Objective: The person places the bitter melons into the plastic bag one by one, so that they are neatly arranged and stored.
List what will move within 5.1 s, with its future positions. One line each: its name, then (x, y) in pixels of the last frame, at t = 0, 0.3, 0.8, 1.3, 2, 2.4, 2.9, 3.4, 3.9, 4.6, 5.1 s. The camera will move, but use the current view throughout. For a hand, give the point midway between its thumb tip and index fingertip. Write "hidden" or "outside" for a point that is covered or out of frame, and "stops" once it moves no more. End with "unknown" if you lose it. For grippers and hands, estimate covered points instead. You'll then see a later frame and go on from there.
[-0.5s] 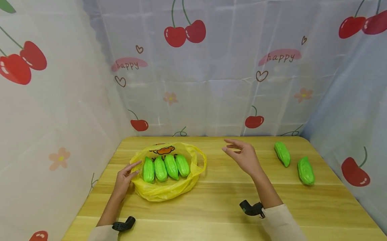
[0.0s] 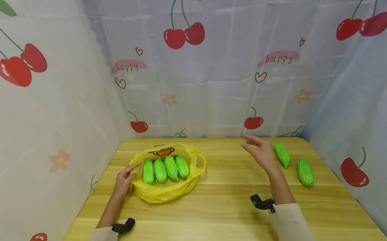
green toy bitter melon: (305, 172) (305, 172) (305, 172) (305, 172) (305, 172) (305, 172) (307, 173) (306, 172) (302, 164) (292, 156) (282, 152)
right hand: (244, 140) (257, 138) (274, 140) (295, 145) (314, 157) (315, 163) (312, 166) (309, 166) (305, 158) (293, 151) (283, 146)

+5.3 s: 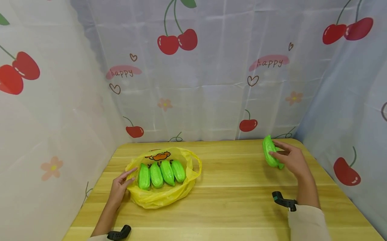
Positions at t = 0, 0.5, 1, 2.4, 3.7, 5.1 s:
green toy bitter melon: (270, 151) (259, 149) (247, 151) (213, 163) (174, 182) (155, 172)
right hand: (273, 146) (261, 145) (249, 147) (213, 160) (173, 176) (155, 167)

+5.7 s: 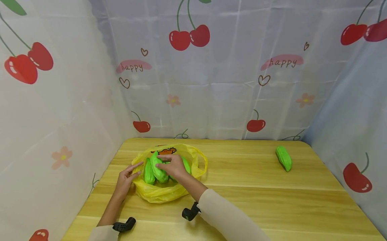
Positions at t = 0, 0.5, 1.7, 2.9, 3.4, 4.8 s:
right hand: (157, 161) (156, 161) (155, 161) (160, 163) (168, 165) (197, 161)

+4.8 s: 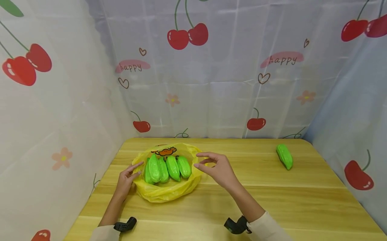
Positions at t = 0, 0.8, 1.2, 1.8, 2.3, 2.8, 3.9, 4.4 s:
right hand: (197, 161) (213, 149) (227, 143) (249, 136) (266, 135) (278, 136) (289, 148) (290, 152)

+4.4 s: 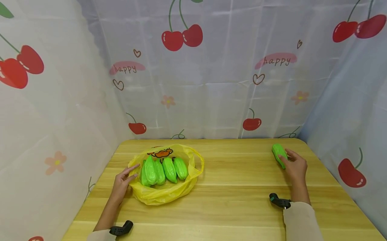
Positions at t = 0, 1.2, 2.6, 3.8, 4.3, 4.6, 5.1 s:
green toy bitter melon: (279, 155) (277, 155) (248, 138) (221, 150) (205, 162) (195, 168) (181, 171)
right hand: (285, 151) (283, 152) (254, 137) (226, 149) (211, 161) (200, 168) (186, 171)

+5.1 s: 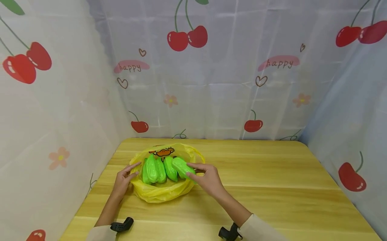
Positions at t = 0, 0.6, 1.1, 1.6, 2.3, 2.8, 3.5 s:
green toy bitter melon: (184, 169) (173, 168) (170, 166) (168, 164) (166, 165) stops
right hand: (188, 169) (176, 168) (172, 165) (169, 162) (168, 163) stops

